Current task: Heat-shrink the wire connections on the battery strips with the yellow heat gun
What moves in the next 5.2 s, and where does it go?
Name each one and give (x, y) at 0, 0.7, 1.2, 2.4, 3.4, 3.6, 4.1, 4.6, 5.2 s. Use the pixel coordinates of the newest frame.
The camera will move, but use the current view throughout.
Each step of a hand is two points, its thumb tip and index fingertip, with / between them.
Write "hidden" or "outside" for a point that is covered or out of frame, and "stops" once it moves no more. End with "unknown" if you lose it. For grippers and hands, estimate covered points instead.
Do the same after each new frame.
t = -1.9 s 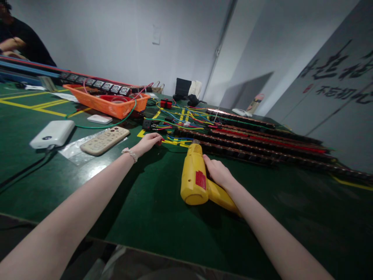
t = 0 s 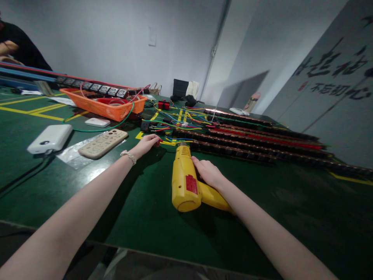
yellow heat gun: (188, 182) (195, 180) (196, 181) (175, 185) (171, 183) (181, 182) (193, 176) (180, 183) (159, 184)
right hand: (192, 155)/(195, 172) (200, 155)/(201, 168) (199, 155)/(201, 170) (177, 155)/(181, 170) (176, 155)/(179, 170) (186, 155)/(189, 171) (197, 154)/(199, 168) (184, 155)/(186, 169) (166, 154)/(170, 169)

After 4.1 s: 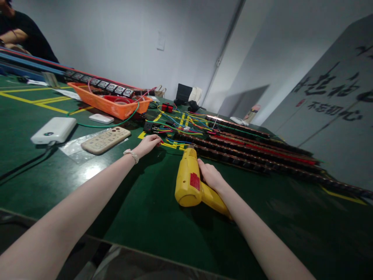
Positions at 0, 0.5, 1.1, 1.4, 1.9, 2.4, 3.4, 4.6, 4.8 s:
yellow heat gun: (192, 180) (178, 185) (158, 184) (167, 185) (193, 180) (187, 182) (168, 182) (171, 182) (164, 181)
right hand: (198, 158)/(197, 173) (184, 158)/(185, 173) (168, 155)/(170, 171) (176, 158)/(177, 173) (201, 158)/(199, 172) (194, 156)/(194, 171) (177, 156)/(179, 171) (180, 155)/(180, 169) (173, 154)/(174, 167)

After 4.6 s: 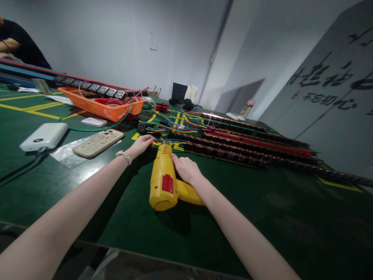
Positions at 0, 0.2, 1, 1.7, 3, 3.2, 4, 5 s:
yellow heat gun: (166, 181) (158, 181) (156, 181) (180, 179) (154, 182) (152, 181) (176, 181) (185, 173)
right hand: (172, 153)/(175, 168) (165, 153)/(168, 166) (164, 154)/(167, 168) (186, 154)/(188, 170) (161, 153)/(165, 167) (160, 153)/(164, 167) (182, 156)/(183, 172) (192, 152)/(192, 166)

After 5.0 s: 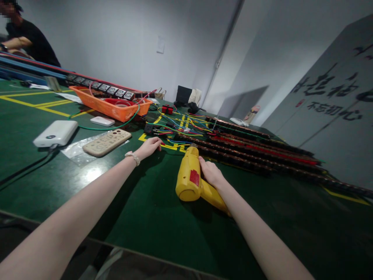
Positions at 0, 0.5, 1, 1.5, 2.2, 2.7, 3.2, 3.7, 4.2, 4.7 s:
yellow heat gun: (191, 177) (186, 183) (171, 185) (168, 186) (173, 184) (190, 177) (190, 179) (179, 185) (165, 186) (165, 187)
right hand: (199, 156)/(198, 170) (192, 159)/(191, 168) (178, 158)/(178, 171) (175, 157)/(176, 171) (180, 158)/(181, 173) (198, 155)/(198, 172) (198, 156)/(197, 169) (186, 161)/(185, 172) (171, 159)/(173, 173) (174, 160)/(175, 175)

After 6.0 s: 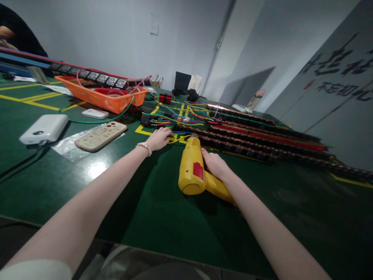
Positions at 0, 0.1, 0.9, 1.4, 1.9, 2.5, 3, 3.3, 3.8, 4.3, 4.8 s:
yellow heat gun: (195, 169) (195, 169) (191, 173) (183, 170) (181, 170) (179, 167) (165, 167) (165, 168) (186, 167) (191, 169) (180, 171)
colored battery strip lead wires: (174, 137) (174, 137) (174, 137) (169, 134) stops
left hand: (168, 138)/(173, 136) (168, 138)/(173, 137) (169, 137)/(168, 136) (160, 128)/(162, 132) (159, 127)/(163, 131) (159, 125)/(163, 131) (159, 126)/(163, 130) (159, 124)/(163, 128) (160, 124)/(164, 128) (160, 124)/(164, 130) (163, 120)/(161, 132)
right hand: (201, 147)/(201, 162) (201, 147)/(201, 162) (198, 148)/(198, 163) (188, 145)/(189, 159) (184, 141)/(185, 156) (185, 138)/(185, 151) (172, 138)/(173, 152) (172, 139)/(174, 153) (192, 141)/(190, 153) (196, 142)/(194, 154) (183, 142)/(181, 154)

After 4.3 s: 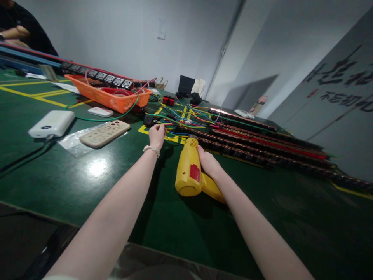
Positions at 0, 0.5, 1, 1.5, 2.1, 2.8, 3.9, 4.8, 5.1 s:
yellow heat gun: (191, 170) (180, 171) (170, 175) (174, 174) (195, 171) (180, 173) hidden (189, 168) (189, 168)
right hand: (198, 144)/(195, 155) (185, 143)/(182, 154) (174, 144)/(174, 157) (179, 143)/(177, 159) (200, 145)/(197, 158) (185, 144)/(183, 157) unknown

